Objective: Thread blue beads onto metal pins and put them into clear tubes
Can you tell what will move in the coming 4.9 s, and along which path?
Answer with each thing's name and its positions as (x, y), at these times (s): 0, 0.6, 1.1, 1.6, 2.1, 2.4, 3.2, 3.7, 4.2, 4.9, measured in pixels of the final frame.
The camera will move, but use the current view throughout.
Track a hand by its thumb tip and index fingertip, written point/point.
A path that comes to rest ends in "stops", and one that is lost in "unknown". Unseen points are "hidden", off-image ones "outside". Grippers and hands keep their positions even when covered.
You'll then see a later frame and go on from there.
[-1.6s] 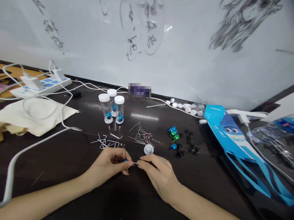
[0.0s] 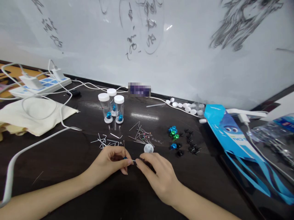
blue bead with metal pin: (125, 158) (126, 162) (125, 157) (126, 160) (128, 161) (128, 162) (128, 161) (127, 149) (125, 147) (126, 147)
left hand: (134, 161)/(132, 164) (135, 165)/(133, 167) (134, 160)/(132, 163) (135, 164)/(132, 167) (133, 171)/(134, 162) (134, 173)/(134, 164) (135, 169)/(134, 164) (130, 150)/(135, 146) (129, 147)/(132, 147) (130, 147)/(131, 148)
right hand: (143, 168)/(137, 162) (144, 169)/(137, 164) (141, 167)/(135, 160) (142, 170)/(137, 166) (142, 169)/(137, 165) (145, 167)/(138, 160) (145, 167)/(137, 166) (139, 169)/(138, 163) (136, 170)/(135, 170) (138, 172)/(135, 171)

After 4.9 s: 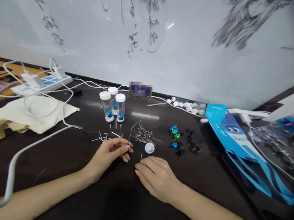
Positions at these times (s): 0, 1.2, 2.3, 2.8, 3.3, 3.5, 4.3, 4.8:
blue bead with metal pin: (127, 145) (130, 153) (122, 141) (124, 141) (127, 145) (127, 145) (130, 149) (132, 153)
small black knob screw: hidden hidden hidden hidden (190, 129) (154, 150) (145, 153) (138, 156)
left hand: (131, 146)/(133, 146) (134, 155)/(135, 156) (126, 142)/(125, 142) (128, 143)/(131, 141) (131, 147)/(133, 144) (131, 146)/(132, 145) (133, 155)/(130, 149) (133, 157)/(132, 153)
right hand: (139, 170)/(136, 169) (137, 172)/(134, 174) (138, 174)/(135, 176) (187, 129)/(189, 133) (192, 128)/(191, 131) (161, 148)/(159, 150) (145, 169)/(135, 169) (150, 165)/(138, 156)

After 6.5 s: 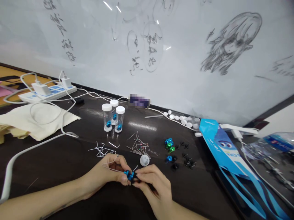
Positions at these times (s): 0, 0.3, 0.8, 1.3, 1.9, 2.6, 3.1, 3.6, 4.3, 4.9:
left hand: (129, 182)/(128, 173) (130, 182)/(129, 176) (129, 184)/(129, 176) (130, 181)/(129, 173) (130, 182)/(129, 175) (130, 181)/(130, 173) (129, 176)/(129, 169) (130, 180)/(130, 172) stops

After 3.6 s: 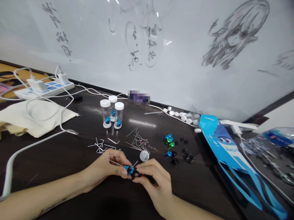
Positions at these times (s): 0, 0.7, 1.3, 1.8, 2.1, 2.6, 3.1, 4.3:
small black knob screw: (135, 174) (135, 174) (135, 175) (135, 175) (135, 175) (134, 175) (134, 175) (135, 168)
right hand: (137, 177)/(136, 174) (137, 179)/(135, 177) (137, 178)/(136, 176) (137, 177)/(135, 176) (136, 180)/(134, 177) (136, 179)/(134, 176) (137, 180)/(133, 178) (147, 176)/(137, 168)

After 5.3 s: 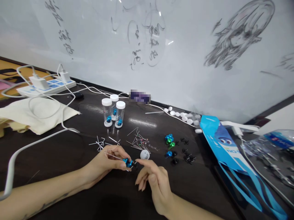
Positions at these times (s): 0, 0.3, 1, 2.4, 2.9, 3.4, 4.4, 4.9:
right hand: (152, 175)/(137, 161) (151, 174)/(136, 162) (151, 173)/(138, 160) (151, 170)/(138, 159) stops

